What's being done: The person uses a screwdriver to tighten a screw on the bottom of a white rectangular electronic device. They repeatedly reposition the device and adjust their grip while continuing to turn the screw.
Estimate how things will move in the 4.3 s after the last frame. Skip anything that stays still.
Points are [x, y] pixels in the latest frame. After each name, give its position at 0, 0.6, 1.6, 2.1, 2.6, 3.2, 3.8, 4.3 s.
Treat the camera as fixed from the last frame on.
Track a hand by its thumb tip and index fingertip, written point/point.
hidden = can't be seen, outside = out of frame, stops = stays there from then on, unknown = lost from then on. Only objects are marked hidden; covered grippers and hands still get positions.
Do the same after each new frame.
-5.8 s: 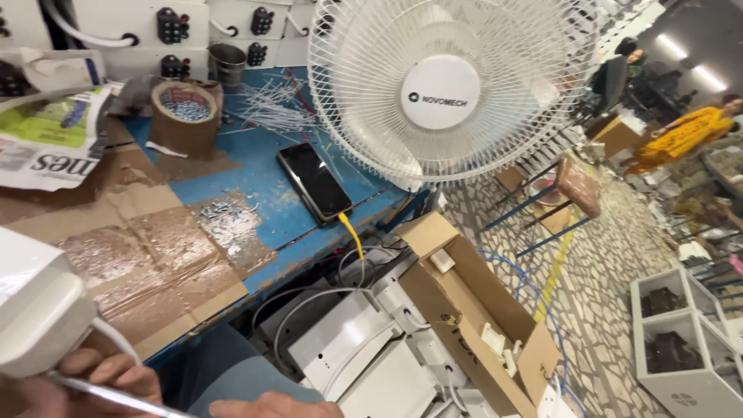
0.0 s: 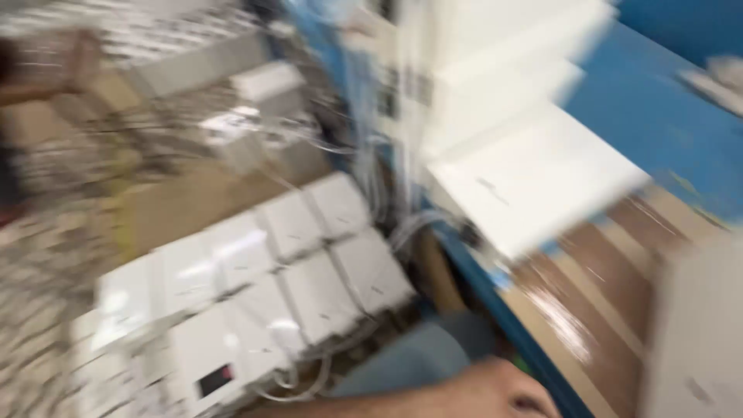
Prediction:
left hand: [501, 387]/[510, 370] outside outside outside outside outside outside outside

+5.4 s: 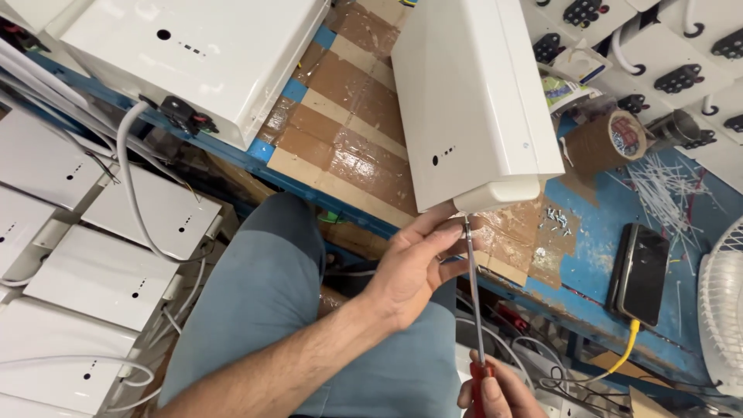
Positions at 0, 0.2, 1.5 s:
left hand: [450, 229]/[465, 204] [451, 228]/[469, 205] [442, 220]/[463, 227]
right hand: [487, 382]/[473, 361] [493, 374]/[479, 356] [499, 391]/[506, 369]

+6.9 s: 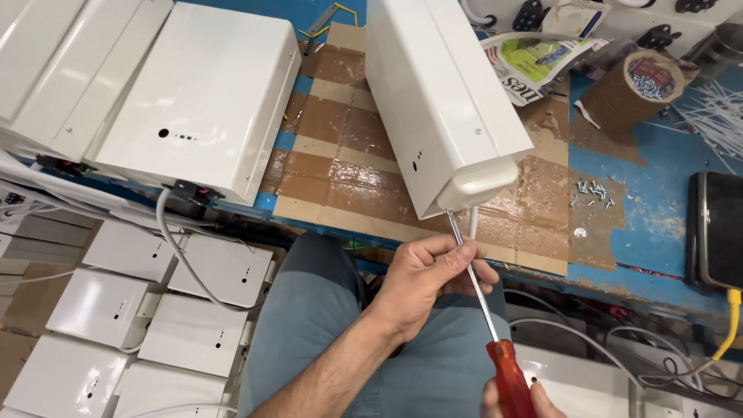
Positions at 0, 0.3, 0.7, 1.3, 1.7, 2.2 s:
red-handled screwdriver: [492, 330] [498, 331] [496, 331] [492, 329] [494, 326] [481, 319]
left hand: [467, 249]/[485, 259] [470, 247]/[485, 261] [470, 253]/[476, 269] [458, 254]/[468, 266] [457, 254]/[467, 263] [455, 254]/[462, 264]
right hand: [504, 396]/[486, 385] [498, 390]/[501, 372] [503, 402]/[517, 361] [514, 398]/[518, 367] [514, 391]/[511, 367] [527, 362]/[501, 368]

